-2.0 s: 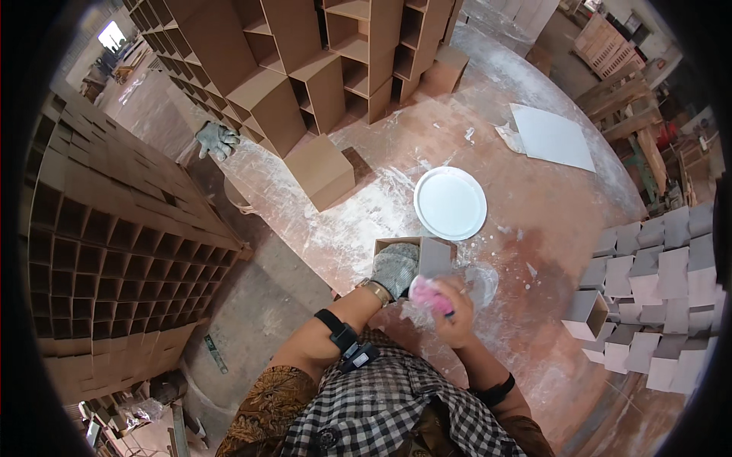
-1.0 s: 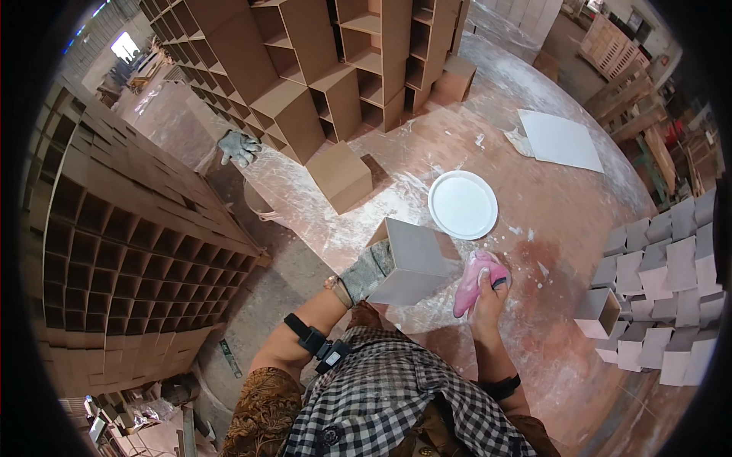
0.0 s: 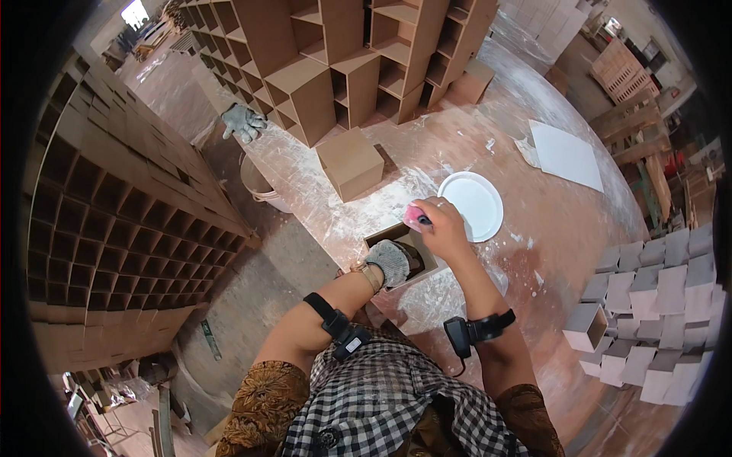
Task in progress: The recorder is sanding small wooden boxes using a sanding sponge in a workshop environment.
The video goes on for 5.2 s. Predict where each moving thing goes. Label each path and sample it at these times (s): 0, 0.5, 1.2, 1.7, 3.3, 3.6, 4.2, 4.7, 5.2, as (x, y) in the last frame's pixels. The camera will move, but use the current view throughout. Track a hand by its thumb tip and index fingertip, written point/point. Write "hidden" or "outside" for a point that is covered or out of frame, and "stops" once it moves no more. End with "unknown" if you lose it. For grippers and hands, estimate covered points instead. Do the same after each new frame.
small open wooden box, partly coated white: (400, 254) (400, 254) (405, 253) (421, 246) (398, 245) (401, 261) (403, 268) (406, 268) (409, 269)
pink cloth pad: (416, 216) (431, 252) (464, 295) (459, 241) (466, 313) (469, 296) (423, 269) (428, 267) (431, 254)
left hand: (404, 271)/(405, 269) (403, 270)/(402, 267) (433, 255)/(408, 245) (416, 258)/(423, 256) (395, 257)/(402, 240) (386, 276)/(396, 261) (405, 281)/(410, 262) (414, 287)/(419, 263) (414, 285)/(415, 263)
right hand: (426, 224)/(420, 205) (440, 257)/(431, 240) (465, 300)/(471, 282) (466, 254)/(465, 231) (463, 304)/(469, 292) (471, 292)/(479, 278) (431, 277)/(432, 254) (437, 274)/(431, 253) (441, 269)/(433, 244)

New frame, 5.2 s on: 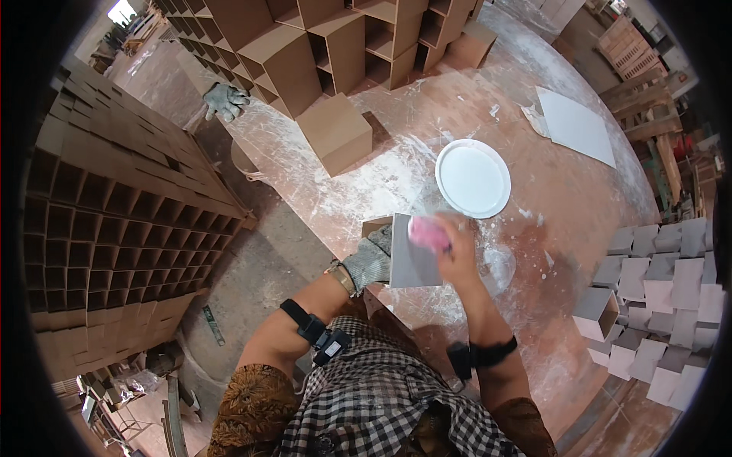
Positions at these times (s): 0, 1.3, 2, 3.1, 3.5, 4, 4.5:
small open wooden box, partly coated white: (406, 249) (409, 248) (409, 251) (399, 257) (400, 254) (418, 261) (420, 261)
pink cloth pad: (428, 233) (405, 297) (442, 292) (473, 299) (463, 282) (453, 260) (446, 284)
left hand: (411, 267)/(413, 242) (407, 260)/(413, 241) (410, 269)/(414, 236) (390, 261)/(394, 243) (410, 253)/(407, 241) (425, 262)/(422, 255) (426, 262)/(423, 254)
right hand: (440, 251)/(429, 222) (416, 291)/(400, 270) (440, 297)/(436, 279) (470, 299)/(477, 280) (465, 278)/(469, 259) (466, 277)/(460, 250) (461, 300)/(454, 273)

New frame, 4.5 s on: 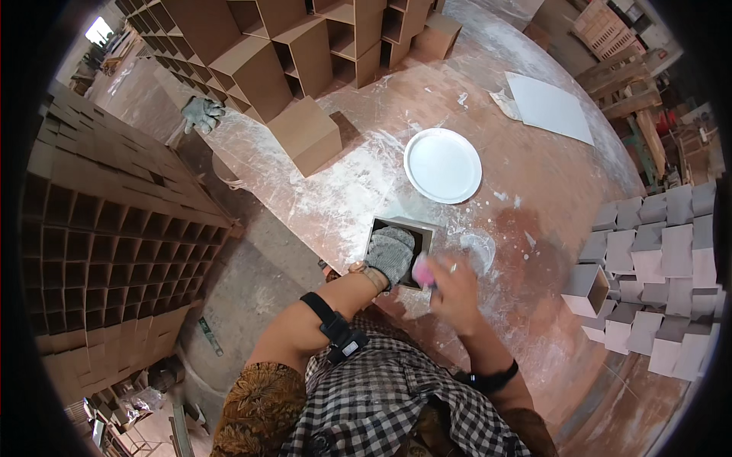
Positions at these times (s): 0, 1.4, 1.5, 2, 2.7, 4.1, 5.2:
pink cloth pad: (424, 271) (448, 267) (431, 306) (446, 226) (444, 237) (454, 269) (442, 249)
right hand: (441, 286)/(431, 258) (448, 258)/(452, 254) (435, 303)/(439, 298) (444, 227)/(451, 217) (449, 244)/(453, 229) (455, 265)/(464, 254) (446, 264)/(445, 245)

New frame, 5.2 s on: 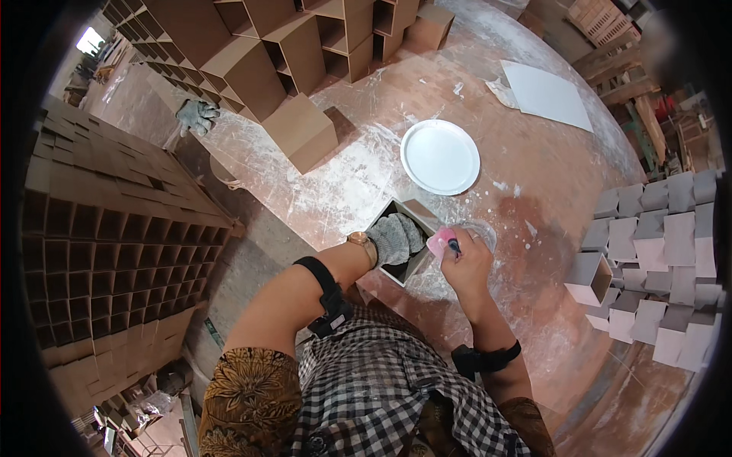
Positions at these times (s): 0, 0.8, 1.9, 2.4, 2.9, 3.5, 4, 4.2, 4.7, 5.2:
small open wooden box, partly coated white: (399, 241) (399, 242) (398, 240) (375, 231) (385, 231) (400, 252) (399, 258) (397, 240) (397, 229) (392, 228)
pink cloth pad: (440, 241) (429, 263) (442, 233) (462, 280) (442, 264) (462, 232) (468, 243) (465, 242) (447, 247) (456, 257)
left hand: (402, 249)/(404, 245) (406, 246)/(410, 242) (407, 246)/(408, 241) (381, 228)/(385, 214) (383, 237)/(389, 217) (394, 260)/(403, 232) (396, 272)/(407, 244) (397, 257)/(408, 230) (394, 243)/(395, 220) (398, 245)/(404, 212)
right hand: (445, 256)/(444, 237) (442, 275)/(436, 263) (447, 246)/(448, 223) (464, 278)/(467, 264) (445, 256)/(443, 253) (477, 215)/(470, 207) (481, 228)/(478, 221) (477, 227)/(473, 219) (453, 236)/(450, 229) (473, 243)/(463, 235)

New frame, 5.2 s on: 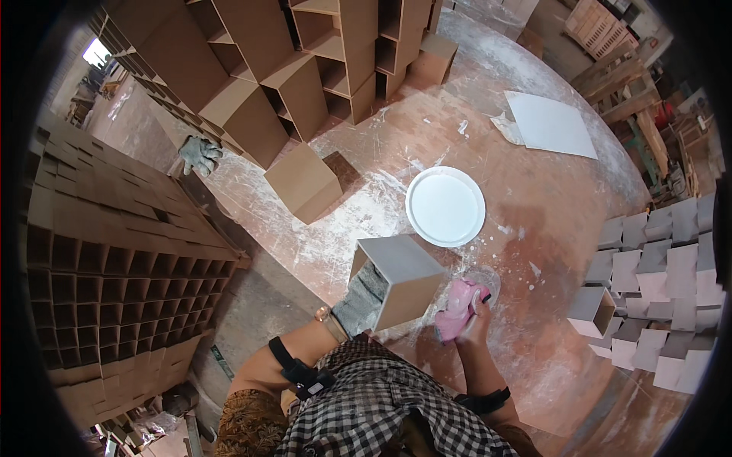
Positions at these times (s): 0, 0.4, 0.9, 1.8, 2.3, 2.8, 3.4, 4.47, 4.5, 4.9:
small open wooden box, partly coated white: (397, 281) (396, 270) (397, 271) (396, 268) (390, 267) stops
pink cloth pad: (460, 305) (474, 254) (470, 224) (428, 295) (429, 284) (439, 262) (403, 311) (407, 273) (403, 289) (411, 284)
left hand: (403, 297)/(409, 266) (402, 280)/(402, 256) (403, 276)/(400, 259) (399, 275)/(398, 253) (391, 278)/(395, 255) (394, 277)/(395, 251) (392, 276)/(395, 251) (398, 278)/(397, 255) (397, 278)/(396, 254) (401, 278)/(402, 254)
right hand: (476, 292)/(467, 283) (474, 241)/(477, 232) (471, 214)/(477, 208) (434, 296)/(434, 278) (438, 286)/(431, 269) (444, 272)/(441, 254) (417, 303)/(408, 287) (425, 267)/(418, 249) (419, 286)/(412, 268) (420, 285)/(420, 268)

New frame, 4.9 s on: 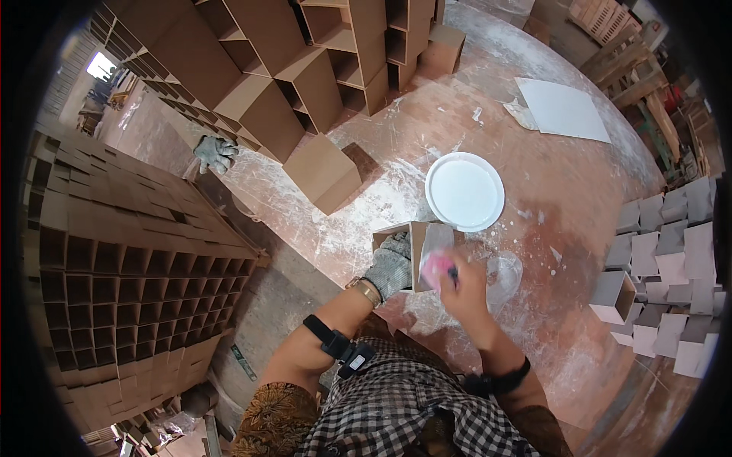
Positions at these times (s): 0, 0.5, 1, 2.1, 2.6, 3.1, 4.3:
pink cloth pad: (437, 268) (436, 288) (433, 290) (440, 222) (450, 223) (451, 223) (420, 276)
left hand: (425, 265)/(425, 242) (426, 260)/(427, 242) (427, 260)/(427, 242) (418, 266)/(419, 247) (409, 263)/(413, 246) (404, 255)/(409, 244) (423, 255)/(431, 242)
right hand: (445, 269)/(445, 253) (438, 281)/(441, 265) (440, 280)/(438, 264) (451, 238)/(441, 212) (460, 241)/(449, 218) (456, 241)/(448, 221) (433, 271)/(417, 254)

